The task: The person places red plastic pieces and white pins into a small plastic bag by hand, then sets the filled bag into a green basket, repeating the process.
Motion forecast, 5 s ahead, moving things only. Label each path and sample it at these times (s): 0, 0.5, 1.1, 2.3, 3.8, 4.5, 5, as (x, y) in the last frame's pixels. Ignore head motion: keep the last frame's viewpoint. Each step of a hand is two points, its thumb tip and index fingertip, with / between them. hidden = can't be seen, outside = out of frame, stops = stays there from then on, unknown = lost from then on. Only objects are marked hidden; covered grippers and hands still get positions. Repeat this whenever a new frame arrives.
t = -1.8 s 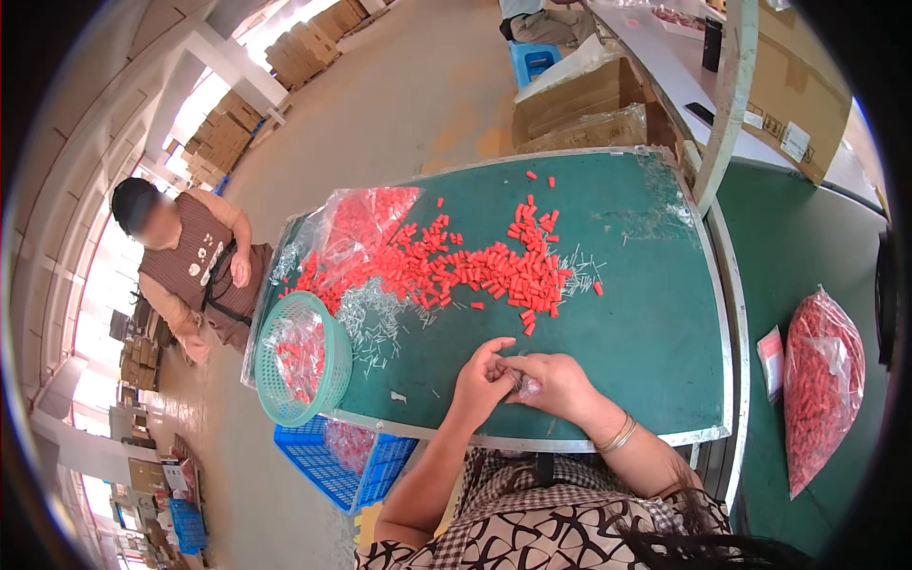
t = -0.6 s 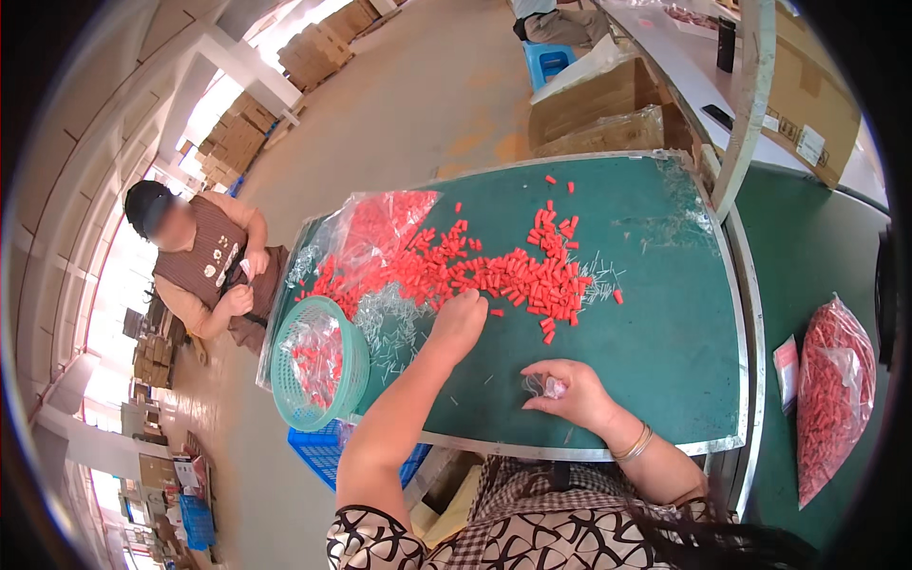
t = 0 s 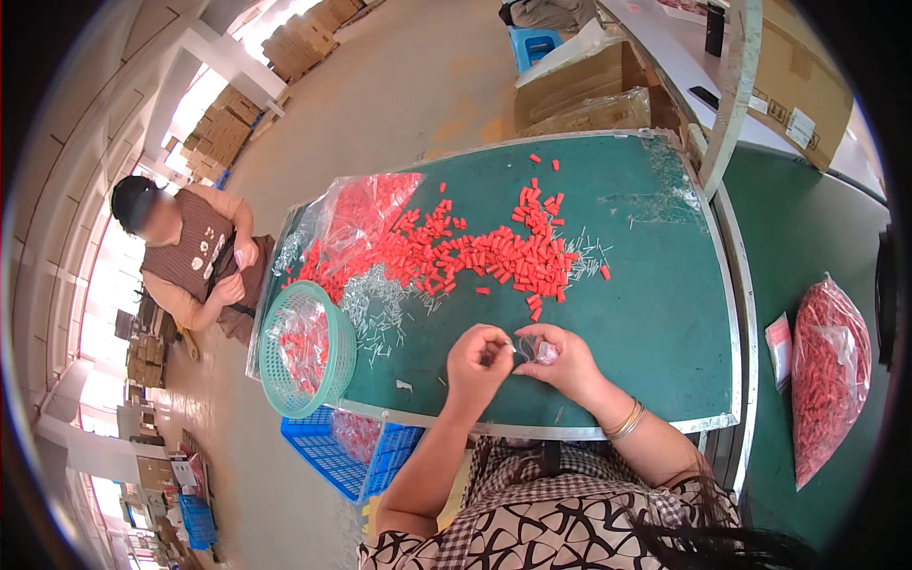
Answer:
small clear plastic bag: (526, 349) (532, 346) (538, 341) (536, 351) (544, 344) (620, 321) (608, 322)
bundle of folded plastic bags: (547, 352) (552, 349) (558, 344) (550, 351) (566, 348) (639, 327) (624, 326)
thin white pins: (509, 346) (478, 357) hidden hidden hidden hidden hidden
left hand: (505, 346)/(504, 342) (483, 359)/(479, 349) (487, 357)/(489, 347) (534, 350)/(536, 338) (517, 341)/(517, 330) (576, 299)/(574, 296) (597, 323)/(600, 313)
right hand: (518, 373)/(522, 335) (522, 371)/(526, 335) (528, 364)/(533, 326) (532, 357)/(531, 335) (538, 368)/(543, 333) (608, 342)/(618, 313) (595, 342)/(606, 311)

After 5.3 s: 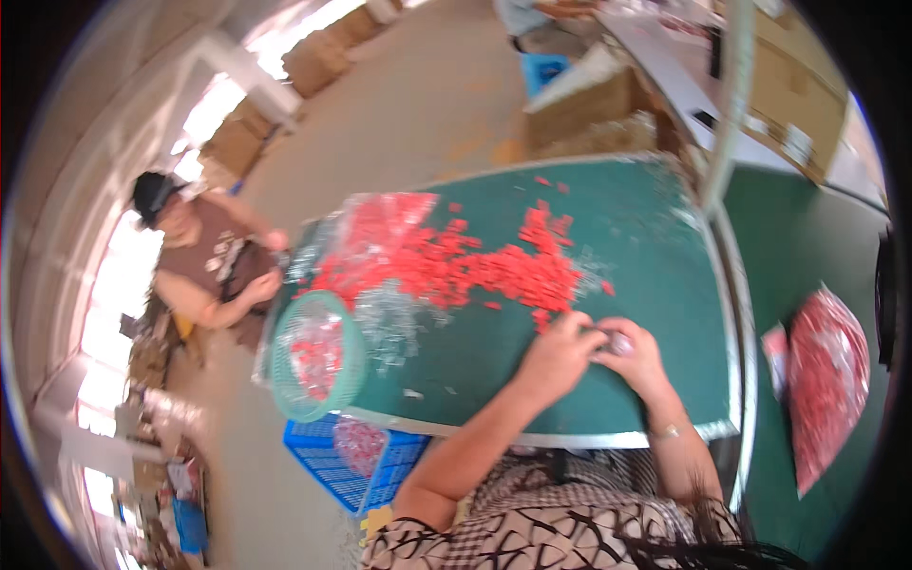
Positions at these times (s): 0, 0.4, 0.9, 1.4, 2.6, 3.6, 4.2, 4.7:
small clear plastic bag: (604, 342) (600, 357) (581, 362) (521, 327) (557, 377) (552, 371) (554, 363) (556, 364)
bundle of folded plastic bags: (621, 343) (617, 354) (601, 360) (603, 343) (575, 373) (573, 370) stops
red plastic piece: (492, 305) (492, 305) (492, 305) (492, 305) (492, 305) (499, 304) (547, 357) (556, 362)
left hand: (589, 352)/(600, 339) (591, 361)/(596, 354) (570, 369)/(571, 361) (506, 323)/(507, 321) (546, 387)/(550, 382) (496, 322)/(497, 313) (539, 364)/(543, 351) (543, 337)/(540, 326)
right hand: (594, 359)/(603, 331) (591, 381)/(590, 342) (572, 383)/(573, 351) (586, 338)/(570, 327) (552, 401)/(542, 367) (548, 399)/(545, 366) (549, 387)/(551, 352) (550, 388)/(551, 354)

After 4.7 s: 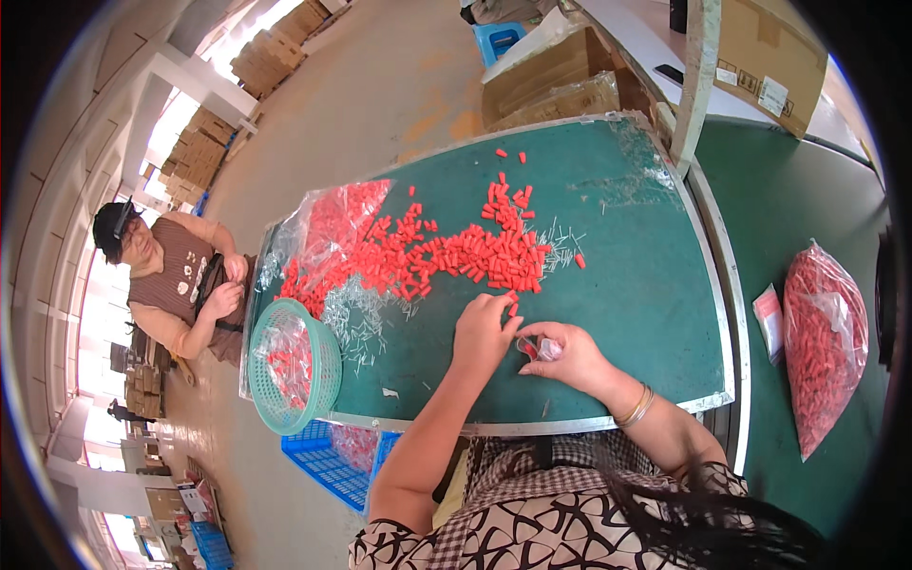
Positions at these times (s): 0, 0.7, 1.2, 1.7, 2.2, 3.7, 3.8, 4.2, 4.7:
small clear plastic bag: (529, 348) (531, 339) (527, 340) (525, 345) (523, 347) (504, 332) stops
red plastic piece: (513, 309) (527, 335) hidden hidden hidden hidden hidden hidden hidden
left hand: (513, 319)/(508, 308) (518, 346)/(520, 333) (519, 351)/(516, 344) (515, 345)/(514, 338) (512, 347)/(511, 345) (482, 328)/(486, 327) stops
right hand: (526, 374)/(523, 337) (527, 362)/(528, 328) (527, 353)/(530, 333) (531, 340)/(530, 339) (535, 345)/(536, 344) (522, 353)/(518, 345) stops

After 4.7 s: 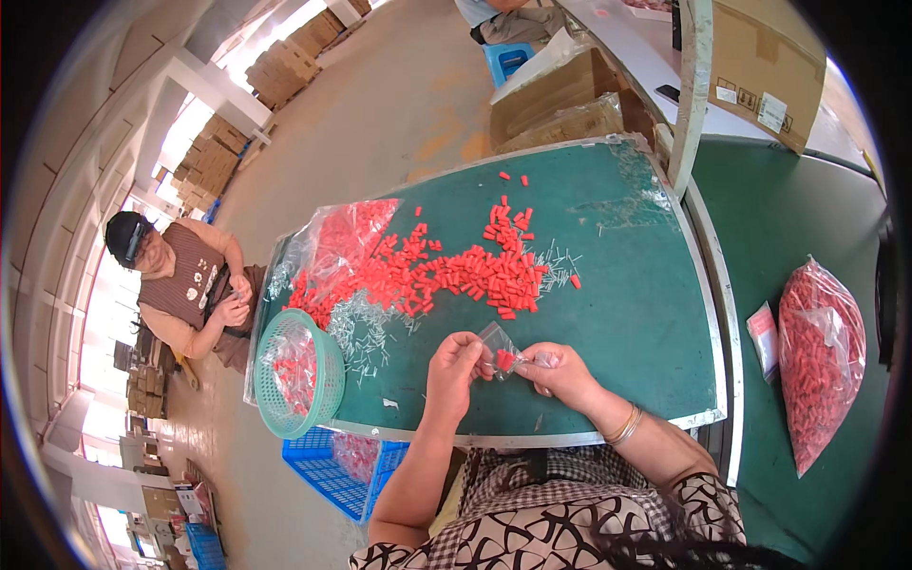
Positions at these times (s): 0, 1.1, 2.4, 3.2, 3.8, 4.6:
small clear plastic bag: (497, 351) (508, 350) (529, 372) (523, 379) (520, 379) (530, 361)
left hand: (475, 343)/(480, 342) (485, 348)/(489, 346) (519, 364)/(511, 343) (521, 367)/(524, 362) (521, 358)/(528, 358) (526, 356)/(525, 358)
right hand: (518, 368)/(519, 368) (522, 365)/(521, 364) (529, 362)/(535, 368) (526, 375)/(528, 374) (531, 361)/(537, 367) (535, 364)/(538, 363)

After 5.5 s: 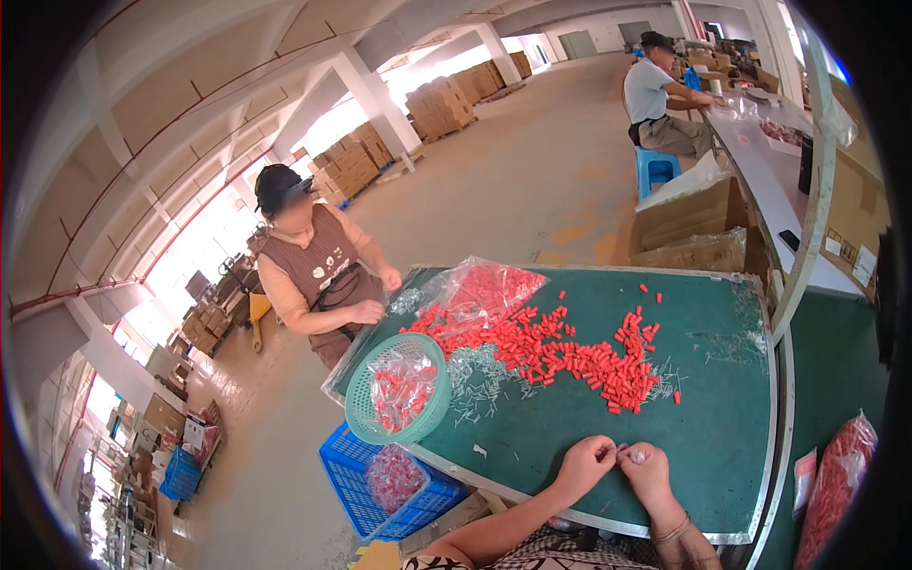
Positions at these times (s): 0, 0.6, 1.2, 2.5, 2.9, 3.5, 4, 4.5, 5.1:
left hand: (614, 452)/(610, 449) (615, 452)/(616, 452) (616, 455)/(619, 455) (607, 449)/(608, 448) (613, 447)/(616, 446) (613, 442)/(613, 444) (605, 438)/(608, 437) (592, 453)/(595, 452) (603, 450)/(615, 443)
right hand: (621, 459)/(625, 461) (620, 460)/(625, 458) (622, 461)/(626, 459) (629, 446)/(636, 449) (622, 452)/(629, 451) (629, 444)/(636, 446) (617, 453)/(625, 446) (626, 446)/(620, 451) (626, 449)/(630, 455)

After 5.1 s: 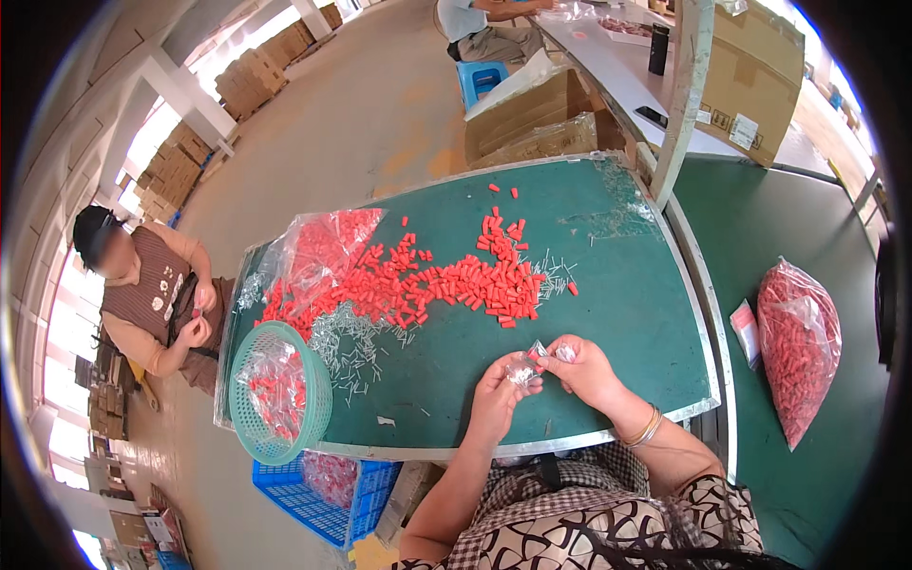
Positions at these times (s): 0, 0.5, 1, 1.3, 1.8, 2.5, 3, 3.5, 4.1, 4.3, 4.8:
bundle of folded plastic bags: (566, 352) (557, 351) (556, 348) (551, 352) (555, 351) (543, 350) (541, 365) (549, 355) (551, 355) (554, 352) (556, 347)
left hand: (516, 370)/(524, 357) (517, 363)/(526, 357) (516, 362)/(525, 353) (520, 362)/(527, 353) (518, 360)/(520, 349) (517, 358)/(515, 342) (516, 360)/(511, 347) (515, 359)/(511, 341) (520, 361)/(515, 336) (518, 360)/(517, 347) (517, 360)/(517, 353)
right hand: (541, 361)/(548, 365) (536, 354)/(539, 349) (535, 352)/(539, 349) (532, 354)/(541, 352) (536, 360)/(540, 360) (536, 356)/(537, 344) (518, 381)/(526, 361) (530, 365)/(536, 352) (532, 368)/(534, 349) (527, 360)/(530, 353) (534, 350)/(539, 355)

